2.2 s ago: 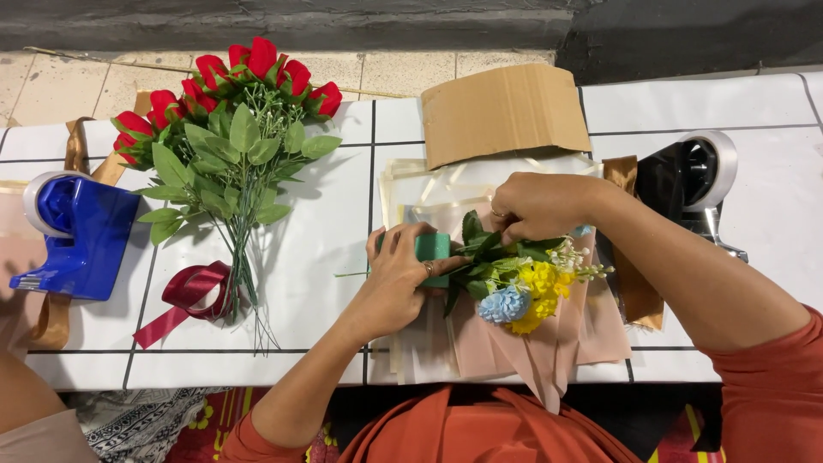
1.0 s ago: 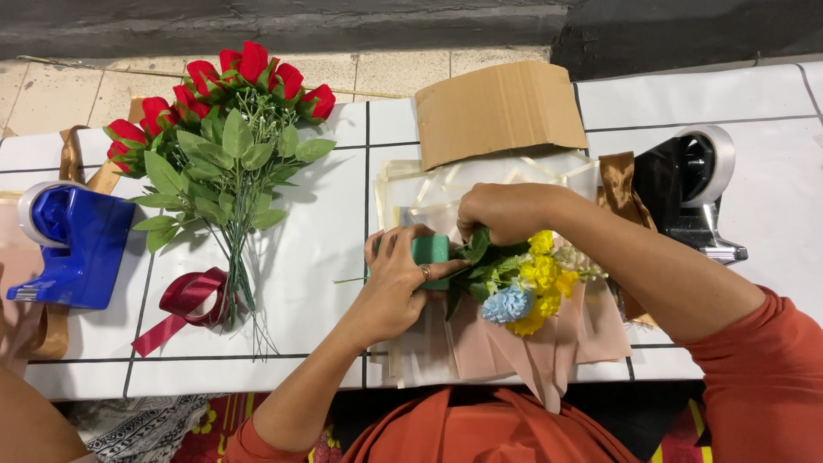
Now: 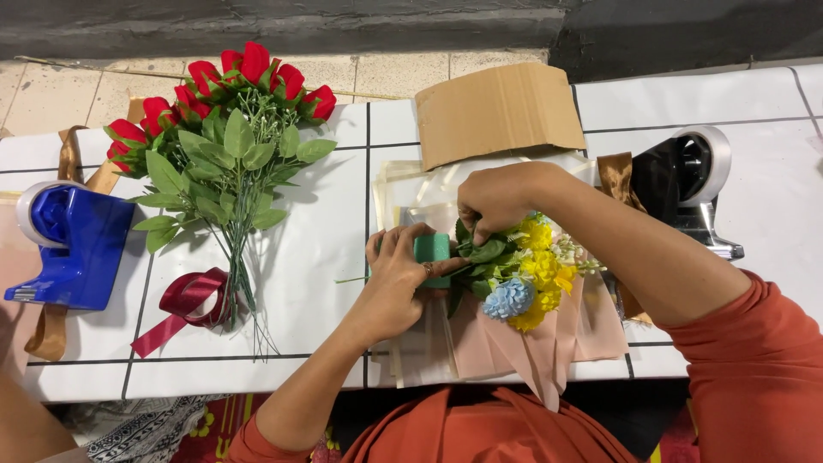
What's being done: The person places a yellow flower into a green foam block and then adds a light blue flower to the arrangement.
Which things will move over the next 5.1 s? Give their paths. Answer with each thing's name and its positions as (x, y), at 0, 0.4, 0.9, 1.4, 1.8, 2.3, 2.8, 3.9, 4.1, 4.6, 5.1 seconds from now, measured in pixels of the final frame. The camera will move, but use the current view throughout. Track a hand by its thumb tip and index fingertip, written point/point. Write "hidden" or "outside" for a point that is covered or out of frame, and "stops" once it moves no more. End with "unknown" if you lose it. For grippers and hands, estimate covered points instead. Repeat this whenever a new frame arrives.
green foam block with flower arrangement: (495, 270) (496, 271) (498, 269) (500, 270) (500, 272) (471, 195) (496, 189) (484, 203) (485, 204) stops
light blue flower: hidden hidden hidden hidden hidden (455, 135) (472, 122) (432, 151) (435, 154) (441, 168) (460, 188)
left hand: (448, 292)/(464, 261) (449, 292)/(464, 259) (451, 292)/(461, 259) (454, 290)/(462, 263) (454, 288)/(462, 257) (435, 263)/(414, 222) (480, 267)/(433, 218) (457, 213)/(441, 211) (471, 217)/(456, 215) (462, 225)/(449, 231) (455, 231)/(455, 237)
right hand: (477, 243)/(481, 239) (467, 243)/(473, 241) (479, 247)/(483, 239) (471, 251)/(474, 243) (461, 254)/(465, 238) (511, 306)/(502, 301) (453, 235)/(460, 212) (476, 257)/(501, 236) (478, 259)/(498, 234) (487, 262)/(495, 232) (486, 265)/(500, 237)

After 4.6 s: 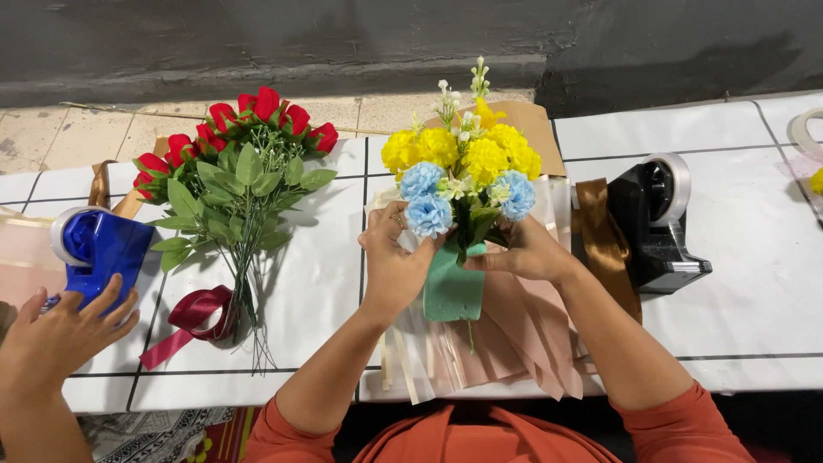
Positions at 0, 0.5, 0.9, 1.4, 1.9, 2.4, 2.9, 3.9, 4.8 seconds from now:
green foam block with flower arrangement: (460, 213) (465, 214) (465, 215) (462, 216) (460, 216) (457, 207) (454, 214) (451, 202) (447, 196)
light blue flower: (422, 180) (438, 197) (413, 189) (411, 190) (403, 198) (391, 180) (391, 198) stops
left hand: (441, 230)/(429, 235) (435, 237)/(434, 240) (435, 233)/(431, 222) (435, 235)/(429, 226) (429, 243)/(424, 235) (429, 227)/(427, 224) (424, 242)/(424, 245) (444, 280)/(430, 247) (451, 276)/(434, 242)
right hand: (464, 264)/(471, 237) (462, 265)/(475, 241) (466, 264)/(487, 242) (466, 265)/(480, 241) (468, 270)/(478, 247) (453, 260)/(461, 236) (448, 265)/(463, 243) (467, 262)/(467, 215) (482, 228)/(488, 209)

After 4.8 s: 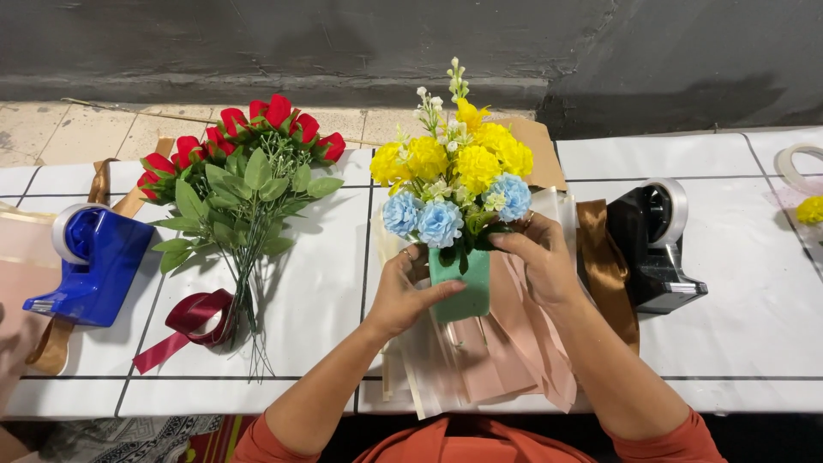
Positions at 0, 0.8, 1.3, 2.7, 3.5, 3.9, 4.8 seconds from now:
light blue flower: (403, 213) (412, 224) (410, 230) (399, 207) (405, 212) (399, 223) (393, 242)
left hand: (458, 290)/(441, 256) (465, 293)/(445, 268) (466, 297)/(442, 276) (440, 241)/(428, 233) (443, 249)/(429, 245) (432, 250)/(417, 233) (418, 218)/(414, 196)
right hand: (491, 243)/(497, 225) (470, 235)/(477, 218) (471, 237)/(473, 233) (455, 267)/(471, 252) (456, 272)/(472, 255) (456, 273)/(470, 257) (455, 275)/(462, 251)

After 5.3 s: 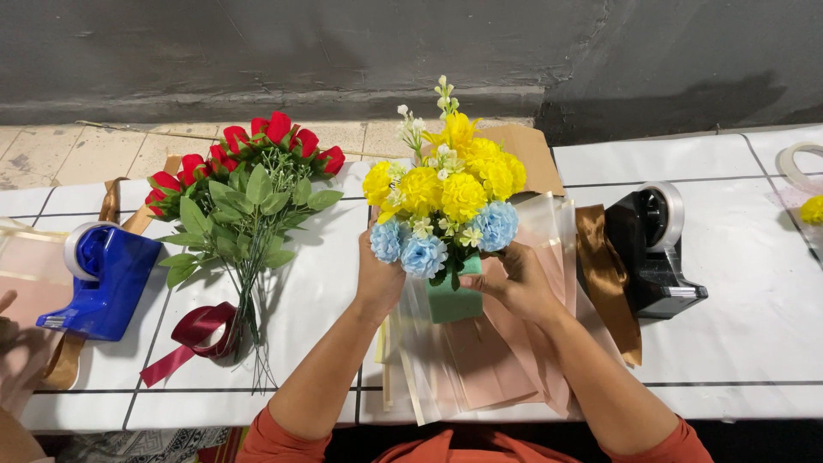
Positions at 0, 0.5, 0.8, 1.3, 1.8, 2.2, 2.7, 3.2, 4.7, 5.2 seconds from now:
light blue flower: (388, 240) (387, 240) (389, 246) (388, 251) (389, 256) (385, 257) (388, 263) (386, 266) (388, 249) (391, 242)
left hand: (413, 234)/(409, 214) (411, 233)/(404, 199) (396, 233)/(396, 209) (378, 213)/(382, 191) (377, 214)/(381, 194) (384, 218)/(386, 199) (396, 231)/(397, 214) (404, 230)/(403, 215) (424, 253)/(420, 247) (432, 250)/(429, 245)

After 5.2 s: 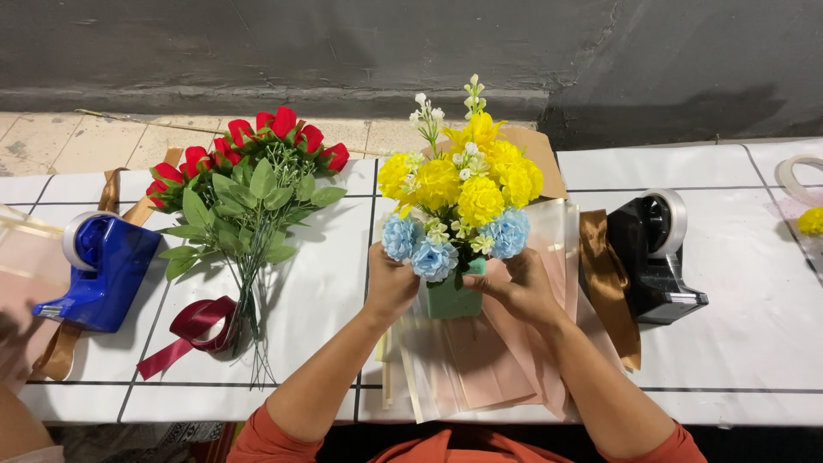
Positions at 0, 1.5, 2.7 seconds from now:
green foam block with flower arrangement: (458, 221) (397, 203) (383, 199)
light blue flower: (401, 237) (337, 178) (322, 178)
brown cardboard sheet: (536, 152) (536, 152) (607, 121)
left hand: (442, 245)/(440, 241) (400, 240)/(396, 243) (384, 238)/(386, 239)
right hand: (458, 283)/(464, 254) (531, 220)/(535, 205) (615, 161)/(628, 192)

